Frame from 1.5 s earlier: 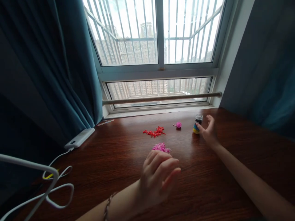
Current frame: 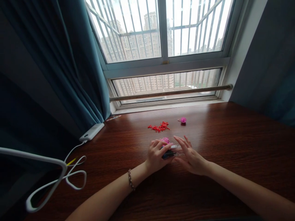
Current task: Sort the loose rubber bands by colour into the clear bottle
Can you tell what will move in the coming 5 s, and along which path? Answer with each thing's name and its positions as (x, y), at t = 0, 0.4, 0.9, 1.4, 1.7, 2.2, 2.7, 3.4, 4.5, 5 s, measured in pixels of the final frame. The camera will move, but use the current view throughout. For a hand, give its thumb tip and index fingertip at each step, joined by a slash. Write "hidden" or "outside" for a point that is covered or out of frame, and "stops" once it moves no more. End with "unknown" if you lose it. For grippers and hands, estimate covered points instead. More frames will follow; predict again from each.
clear bottle: (170, 152) (157, 135) (153, 138) (153, 140) (153, 139) (153, 139) (154, 140) (152, 138) (153, 140) (155, 143)
pink rubber bands: (165, 141) (165, 141) (162, 144) (162, 144) (163, 143) (165, 139) (165, 142) (162, 140) (162, 142) (164, 146)
left hand: (174, 157)/(172, 146) (159, 139)/(156, 132) (154, 140)/(152, 133) (155, 141)/(153, 135) (155, 141)/(153, 134) (153, 140)/(152, 134) (155, 142)/(154, 135) (153, 140)/(152, 134) (155, 142)/(153, 134) (156, 145)/(156, 138)
right hand: (178, 159)/(173, 141) (181, 145)/(178, 136) (162, 144)/(163, 141) (163, 142)/(165, 145) (164, 139)/(163, 141) (164, 132)/(163, 132) (163, 136)/(164, 136) (161, 138)/(159, 135) (164, 135)/(163, 134) (159, 144)/(157, 130)

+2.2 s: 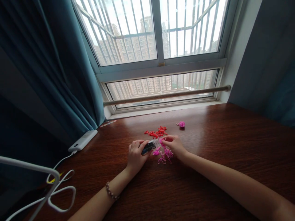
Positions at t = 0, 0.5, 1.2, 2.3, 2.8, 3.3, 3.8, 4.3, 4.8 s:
clear bottle: (150, 147) (151, 148) (149, 146) (151, 147) (152, 151) (152, 150) (151, 146) (151, 150) (157, 150)
pink rubber bands: (163, 149) (163, 152) (160, 150) (160, 151) (162, 156) stops
left hand: (150, 150)/(149, 142) (152, 152)/(151, 143) (150, 150)/(148, 142) (152, 151)/(150, 142) (153, 155)/(154, 147) (154, 153)/(151, 145) (152, 151)/(149, 143) (153, 153)/(150, 144) (156, 160)/(151, 146)
right hand: (161, 141)/(160, 140) (161, 144)/(162, 144) (158, 147)/(156, 143) (162, 144)/(160, 143) (156, 155)/(154, 138) (157, 150)/(157, 141) (158, 147)/(158, 140) (156, 151)/(153, 145) (155, 157)/(153, 144)

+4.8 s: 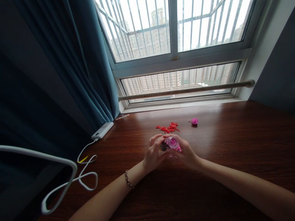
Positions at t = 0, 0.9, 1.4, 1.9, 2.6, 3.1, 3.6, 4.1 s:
clear bottle: (169, 144) (199, 150) (198, 151) (194, 155) stops
pink rubber bands: (174, 150) (174, 150) (178, 150) (184, 153) (184, 153) (185, 153) stops
left hand: (169, 153)/(165, 139) (173, 153)/(172, 144) (172, 151)/(171, 152) (184, 152)/(183, 151) (184, 150)/(184, 152) (188, 153)/(186, 153) (187, 149)/(185, 148) (185, 149)/(185, 146)
right hand: (169, 149)/(167, 137) (195, 153)/(192, 141) (194, 154)/(190, 141) (193, 159)/(187, 145) stops

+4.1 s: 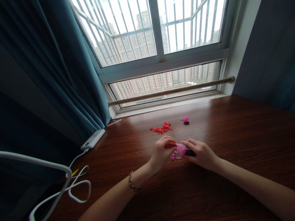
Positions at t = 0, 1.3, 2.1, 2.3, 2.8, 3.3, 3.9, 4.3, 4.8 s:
clear bottle: (186, 151) (188, 150) (189, 148) (184, 147) (156, 134) (156, 141) (156, 142) (159, 143) (160, 144)
pink rubber bands: (179, 150) (185, 149) (193, 143) (187, 141) (173, 151) (171, 150) (173, 146) (172, 141) (167, 143)
left hand: (177, 148)/(177, 145) (183, 155)/(186, 149) (187, 164)/(181, 140) (185, 159)/(180, 139) (159, 142)/(155, 133) (156, 148)/(155, 138) (153, 148)/(154, 138) (154, 149)/(156, 139) (156, 150)/(158, 140)
right hand: (184, 155)/(180, 144) (184, 153)/(182, 142) (188, 149)/(187, 140) (185, 152)/(184, 137) (178, 153)/(177, 149) (171, 158)/(170, 148) (171, 146)/(170, 146) (170, 142)/(171, 141) (170, 141)/(172, 141)

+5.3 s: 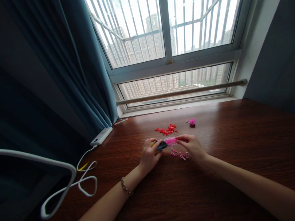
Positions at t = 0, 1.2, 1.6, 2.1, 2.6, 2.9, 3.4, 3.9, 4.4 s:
clear bottle: (165, 144) (166, 144) (165, 146) (164, 143) (158, 136) (159, 138) (166, 144) (166, 146) (166, 142)
pink rubber bands: (171, 141) (172, 142) (169, 145) (167, 140) (159, 134) (160, 135) (170, 144) (170, 145) (168, 139)
left hand: (160, 150)/(162, 140) (162, 150)/(163, 141) (162, 151)/(164, 142) (161, 149)/(161, 139) (158, 145)/(155, 136) (159, 145)/(157, 136) (162, 150)/(163, 141) stops
right hand: (177, 140)/(175, 139) (177, 140)/(176, 140) (176, 151)/(167, 145) (178, 143)/(171, 136) (183, 158)/(182, 153) (182, 153)/(181, 155) (178, 140)/(177, 142) (177, 144)/(174, 140) (177, 141)/(179, 131)

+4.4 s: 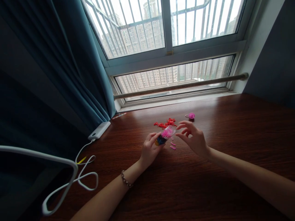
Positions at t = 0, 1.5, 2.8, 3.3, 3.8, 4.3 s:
clear bottle: (165, 136) (194, 145) (193, 146) (194, 145) (207, 113) (207, 113)
pink rubber bands: (168, 133) (192, 138) (189, 145) (189, 144) (210, 108) (207, 109)
left hand: (163, 144)/(162, 134) (176, 147)/(173, 148) (182, 149)/(181, 138) (179, 151)/(180, 132) (169, 142)/(173, 137) (166, 140)/(171, 136)
right hand: (177, 135)/(179, 124) (193, 143)/(192, 139) (190, 150)/(189, 142) (190, 150)/(189, 141) (209, 111)/(210, 107) (206, 111)/(208, 107)

